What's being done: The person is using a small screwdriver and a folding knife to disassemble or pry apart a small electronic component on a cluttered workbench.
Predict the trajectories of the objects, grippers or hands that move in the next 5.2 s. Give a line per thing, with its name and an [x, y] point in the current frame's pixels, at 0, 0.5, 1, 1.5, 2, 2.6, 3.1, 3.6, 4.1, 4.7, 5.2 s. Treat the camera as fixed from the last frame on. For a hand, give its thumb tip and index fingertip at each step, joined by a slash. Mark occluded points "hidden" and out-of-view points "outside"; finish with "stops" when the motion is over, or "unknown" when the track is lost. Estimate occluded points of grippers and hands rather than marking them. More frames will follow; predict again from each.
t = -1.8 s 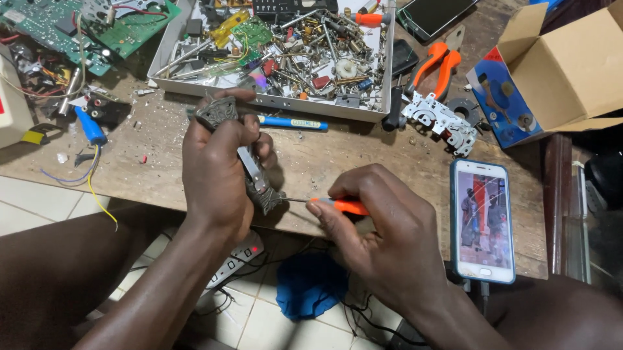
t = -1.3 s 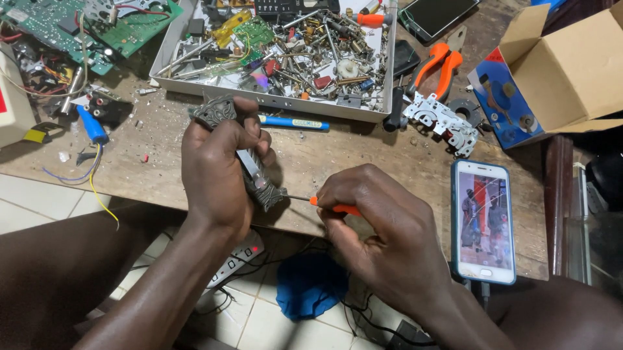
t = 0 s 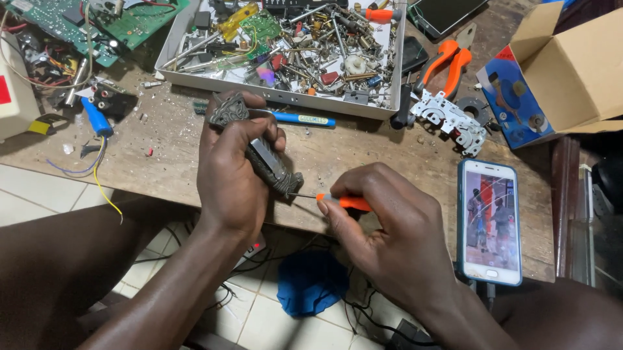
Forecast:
orange-handled small screwdriver: [344, 201] [314, 206] [300, 202] [334, 205] [345, 205] stops
left hand: [266, 124]/[255, 105] [253, 135]/[244, 132] [259, 129]/[251, 128] [264, 127]/[253, 119] [265, 130]/[255, 118] [267, 128]/[260, 117] [272, 133]/[265, 116] stops
right hand: [323, 202]/[336, 202] [312, 217]/[326, 221] [313, 211]/[317, 210] [311, 211]/[316, 188] [322, 202]/[326, 196] [306, 220]/[326, 192] [322, 207]/[328, 196] [324, 211]/[322, 191] [315, 218]/[326, 195] [325, 207]/[332, 200] [326, 209]/[330, 205]

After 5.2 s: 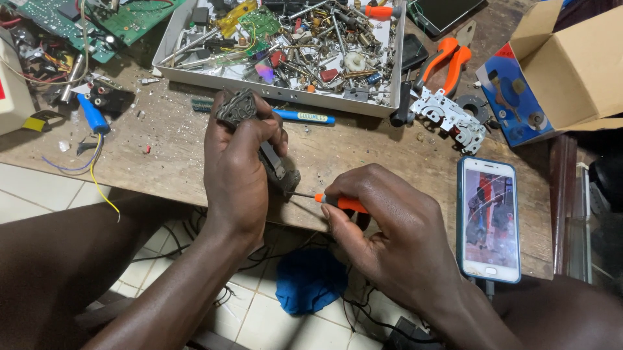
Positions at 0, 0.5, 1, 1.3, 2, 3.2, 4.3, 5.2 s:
orange-handled small screwdriver: [342, 202] [341, 200] [342, 201] [343, 202] [340, 205] [361, 190] hidden [342, 201]
right hand: [326, 206]/[330, 201] [319, 208]/[335, 194] [322, 208]/[327, 196] [325, 203]/[333, 195] [311, 208]/[330, 197] [352, 199]/[348, 192] [381, 213]/[349, 173] [336, 208]/[338, 208]

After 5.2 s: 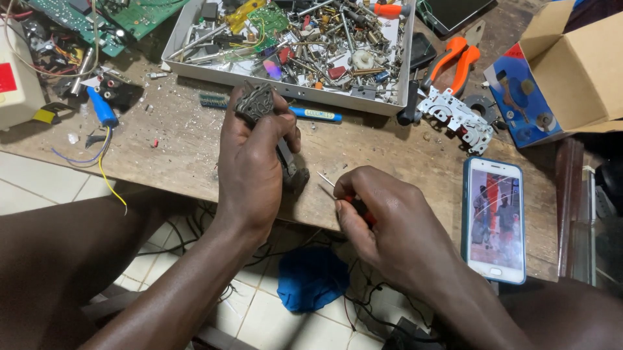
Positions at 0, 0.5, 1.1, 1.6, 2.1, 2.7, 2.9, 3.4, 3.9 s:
orange-handled small screwdriver: [349, 198] [340, 203] [339, 202] [350, 199] [339, 201] [339, 200] [338, 198] [368, 191] [389, 165]
left hand: [286, 119]/[284, 110] [286, 121]/[282, 109] [288, 122]/[282, 109] [287, 120]/[285, 109] [288, 121]/[284, 108] [288, 120]/[284, 111] [288, 120]/[282, 110] [288, 122]/[284, 109] [264, 101]/[266, 106]
right hand: [342, 205]/[343, 205] [334, 208]/[326, 194] [333, 206]/[325, 196] [340, 204]/[334, 191] [332, 207]/[326, 196] [332, 205]/[326, 192] [330, 204]/[325, 191] [355, 186]/[345, 167] [379, 172]/[386, 155]

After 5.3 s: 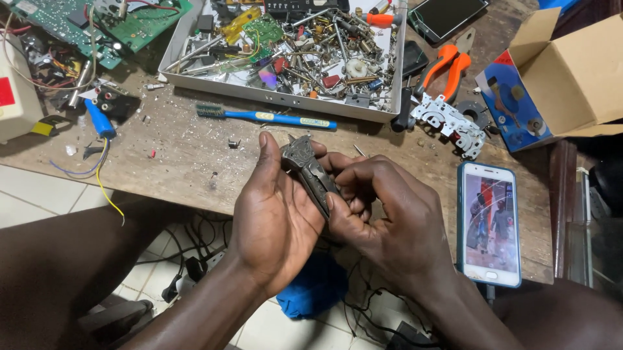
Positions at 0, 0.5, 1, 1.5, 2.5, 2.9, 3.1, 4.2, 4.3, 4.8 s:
ornate metal knife handle body: [311, 181] [306, 186] [312, 192] [304, 186] [318, 204] [330, 191] [331, 186] [331, 177] [336, 180] [346, 185]
ornate metal knife handle cover: [313, 173] [319, 174] [353, 174] [378, 166] [397, 192] stops
silver knife blade: hidden hidden [307, 174] [301, 166] [321, 172] [345, 169] [351, 165] [398, 149] [398, 148] [421, 134]
left hand: [263, 137]/[323, 150] [253, 135]/[342, 159] [308, 149]/[311, 155] [303, 148]/[309, 144] [332, 186]/[339, 161] [340, 175]/[351, 157] [337, 169]/[355, 163] [330, 176]/[341, 136] [338, 187]/[340, 134] [352, 186]/[366, 162]
right hand: [332, 199]/[343, 185] [338, 198]/[341, 188] [366, 180]/[368, 170] [383, 181]/[390, 176] [324, 215]/[328, 201] [338, 198]/[340, 195] [341, 194]/[340, 189] [383, 162]/[373, 166] [382, 162]/[381, 164] [410, 147]/[408, 142]

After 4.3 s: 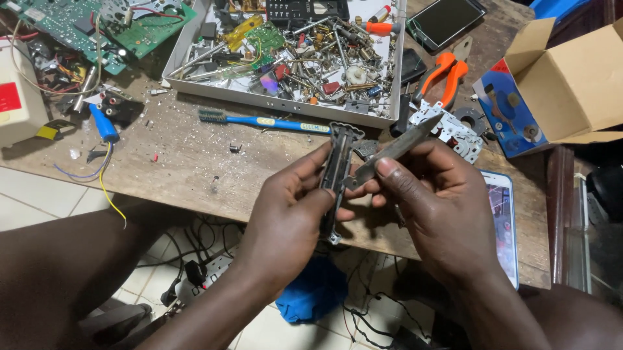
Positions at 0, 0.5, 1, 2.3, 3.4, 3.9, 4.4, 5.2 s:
ornate metal knife handle body: [335, 183] [345, 187] [349, 190] [337, 191] [350, 197] stops
silver knife blade: [395, 152] [418, 138] [409, 144] [400, 149] [400, 146] [397, 150] [402, 149] [415, 143]
left hand: [337, 190]/[339, 137] [350, 188]/[365, 166] [355, 186]/[368, 181] [355, 187]/[361, 186] [349, 185]/[365, 179] [349, 180]/[347, 216] [352, 183]/[361, 207] [367, 213]/[375, 185]
right hand: [380, 165]/[379, 167] [407, 151]/[406, 146] [396, 158]/[396, 158] [389, 163]/[386, 161] [382, 165]/[388, 163] [379, 171]/[387, 161] [383, 168]/[390, 158] [396, 163]/[405, 150]

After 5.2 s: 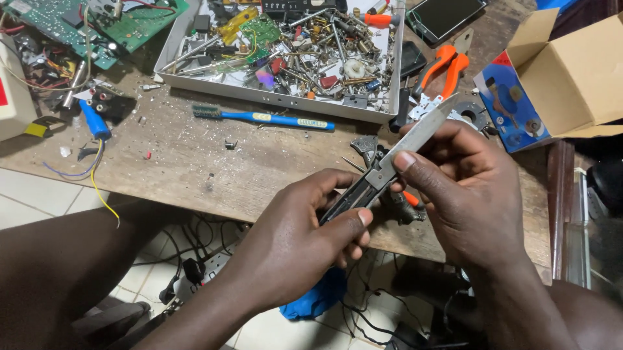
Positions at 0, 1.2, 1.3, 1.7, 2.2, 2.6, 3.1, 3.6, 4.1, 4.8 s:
ornate metal knife handle body: [350, 197] [343, 202] [341, 199] [338, 193] [352, 201] [347, 200] [347, 193] [360, 192] [350, 193] [354, 188]
silver knife blade: [415, 139] [384, 149] [369, 159] [368, 158] [402, 142] [414, 136] [414, 134] [436, 132] [406, 136] [425, 130]
left hand: [366, 212]/[374, 183] [339, 171]/[341, 214] [333, 167]/[341, 207] [326, 159]/[342, 201] [350, 178]/[355, 212] [346, 182]/[367, 177] [340, 173]/[348, 195] [346, 181]/[369, 218] [340, 176]/[374, 195] [347, 184]/[372, 164]
right hand: [395, 160]/[404, 146] [365, 175]/[379, 141] [351, 185]/[368, 148] [348, 186]/[373, 134] [390, 157]/[406, 125] [403, 148]/[420, 121] [397, 150]/[418, 119] [418, 150]/[439, 114] [388, 155]/[404, 117] [416, 143]/[429, 124]

